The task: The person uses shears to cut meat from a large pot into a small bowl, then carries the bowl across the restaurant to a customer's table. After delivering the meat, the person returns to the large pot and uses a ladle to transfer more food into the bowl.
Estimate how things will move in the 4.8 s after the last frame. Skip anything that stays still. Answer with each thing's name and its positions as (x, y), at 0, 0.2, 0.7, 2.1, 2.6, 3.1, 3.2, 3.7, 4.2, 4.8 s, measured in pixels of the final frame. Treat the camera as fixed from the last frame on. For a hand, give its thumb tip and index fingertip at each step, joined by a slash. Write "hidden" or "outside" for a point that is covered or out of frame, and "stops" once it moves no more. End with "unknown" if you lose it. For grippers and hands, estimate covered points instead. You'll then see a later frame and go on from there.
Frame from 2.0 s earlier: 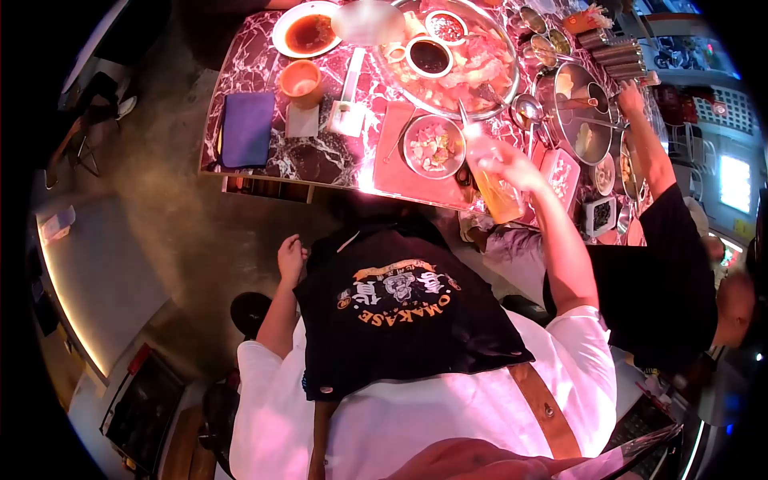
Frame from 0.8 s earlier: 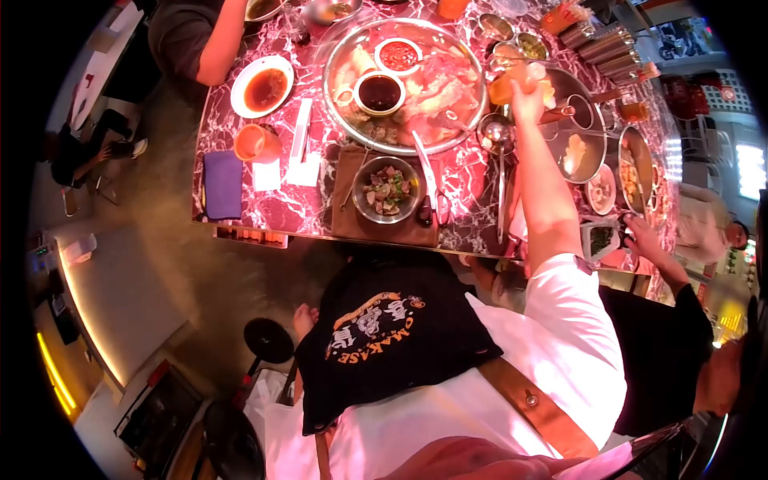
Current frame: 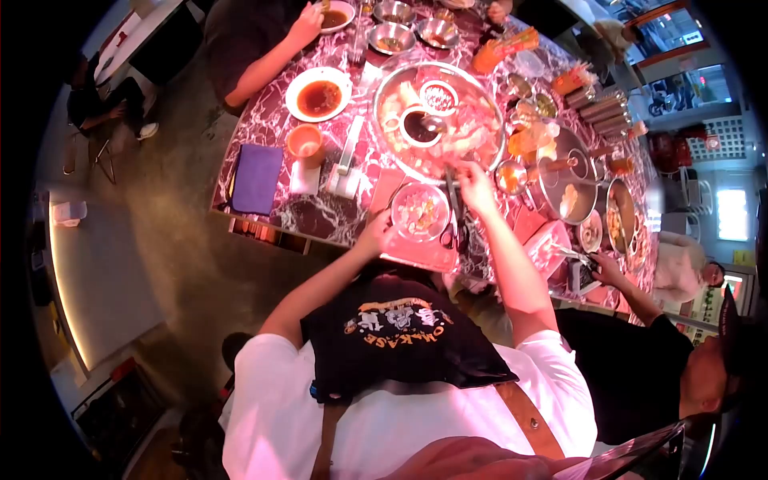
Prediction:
small metal bowl of meat: (420, 211) (419, 214) (409, 218) (423, 151) (434, 159) (410, 163) (406, 170) (410, 164) (420, 179) (310, 247)
small metal ladle: hidden hidden hidden (476, 153) (483, 172) (463, 142) (453, 144) (466, 147) (513, 217) hidden
left hand: (399, 228)/(400, 216) (403, 223)/(402, 209) (390, 237)/(386, 214) (407, 167)/(407, 151) (416, 172)/(416, 155) (395, 178)/(393, 160) (390, 186)/(386, 166) (393, 178)/(394, 161) (403, 190)/(406, 176) (298, 278)/(285, 257)
right hand: (461, 175)/(459, 164) (441, 157)/(438, 156) (446, 122)/(445, 128) (505, 169)/(495, 163) (506, 203)/(500, 192) (471, 163)/(468, 152) (456, 149)/(453, 141) (489, 160)/(482, 154) (510, 231)/(512, 221) (478, 230)/(478, 220)

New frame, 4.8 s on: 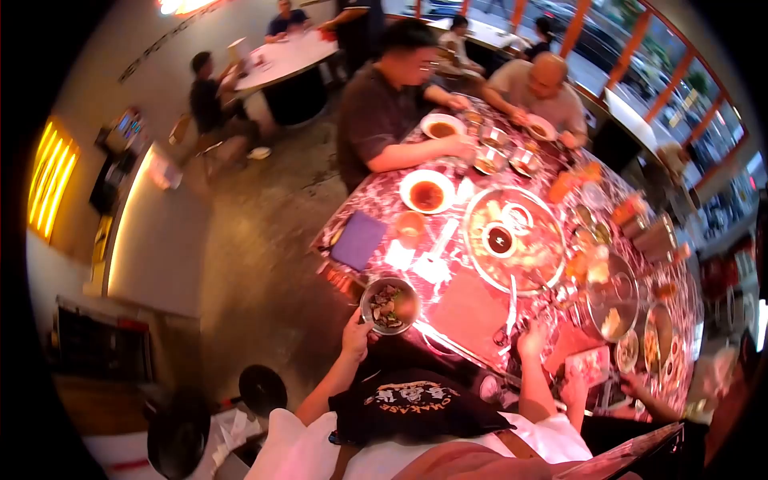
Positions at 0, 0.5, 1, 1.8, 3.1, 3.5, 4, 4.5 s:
small metal bowl of meat: (390, 305) (227, 264) (212, 180) (294, 51) (477, 20) (489, 22) (487, 30) hidden
left hand: (373, 323)/(367, 304) (248, 288)/(247, 272) (219, 211)/(220, 203) (295, 78)/(304, 76) (474, 42)/(475, 42) (484, 39)/(483, 38) (481, 40)/(480, 40) (536, 56)/(535, 57)
right hand: (528, 331)/(530, 322) (306, 281)/(307, 278) (250, 197)/(249, 199) (311, 83)/(312, 84) (455, 91)/(456, 92) (517, 78)/(519, 81) (540, 86)/(542, 89) (557, 89)/(558, 93)

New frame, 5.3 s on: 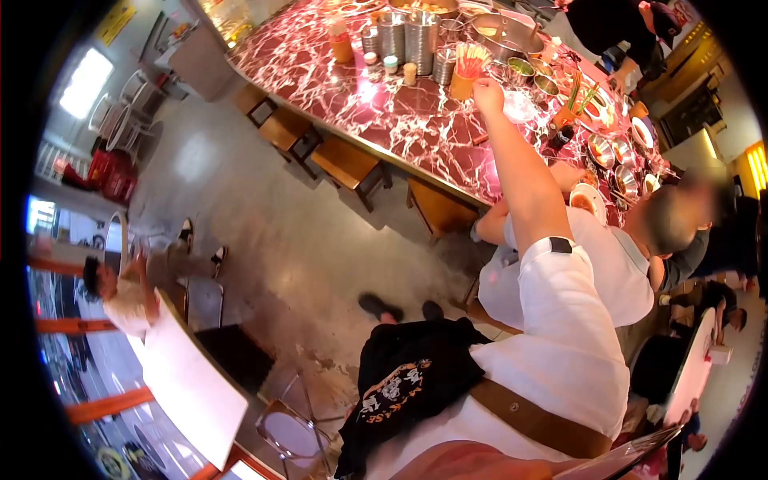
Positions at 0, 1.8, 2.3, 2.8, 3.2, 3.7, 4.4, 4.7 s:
pair of pink chopsticks: (473, 62) outside hidden hidden hidden hidden hidden hidden
left hand: (330, 415)/(333, 417) (533, 381)/(526, 375) (583, 373)/(578, 372) (618, 351)/(613, 350) (646, 320)/(643, 318) (684, 249)/(681, 249) (670, 147)/(667, 146) (643, 114)/(640, 114)
right hand: (474, 85)/(478, 83) outside outside (629, 411)/(628, 408) (673, 346)/(672, 344) (687, 289)/(686, 289) (678, 189)/(678, 191) (669, 150)/(666, 149)

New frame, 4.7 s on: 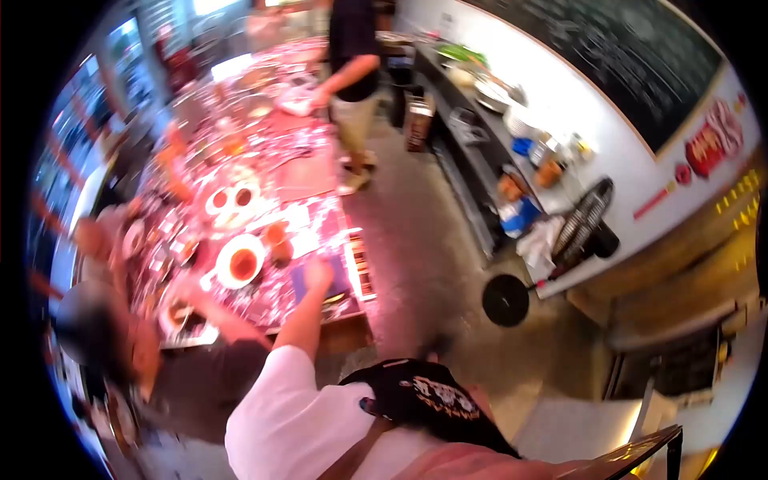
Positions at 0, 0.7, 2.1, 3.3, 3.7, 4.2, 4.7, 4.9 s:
clear plastic bowl: hidden hidden hidden (441, 127) (413, 138) (335, 153) (292, 163) (292, 163)
left hand: (324, 262)/(326, 261) (326, 250)/(322, 247) (408, 211)/(406, 214) (402, 183)/(404, 187) (406, 145)/(408, 150) (336, 169)/(341, 171) (296, 181)/(295, 187) (297, 185)/(293, 192)
right hand: (461, 392)/(464, 387) (516, 156)/(515, 153) (533, 108)/(546, 105) (432, 118)/(433, 134) (408, 123)/(408, 143) (337, 140)/(337, 143) (294, 145)/(293, 141) (293, 123)/(291, 121)

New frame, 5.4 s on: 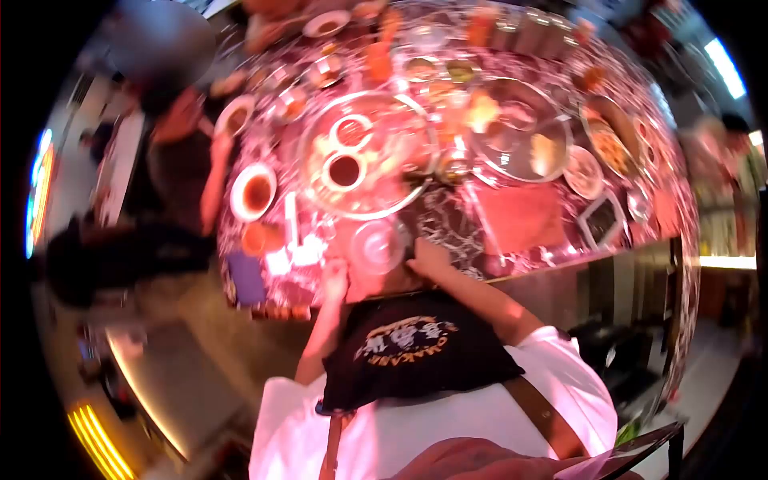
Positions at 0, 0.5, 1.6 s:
black-handled kitchen shears: (409, 235) (429, 238) (423, 233)
right hand: (410, 262)/(421, 248) (428, 255)/(434, 249) (419, 258)/(424, 250)

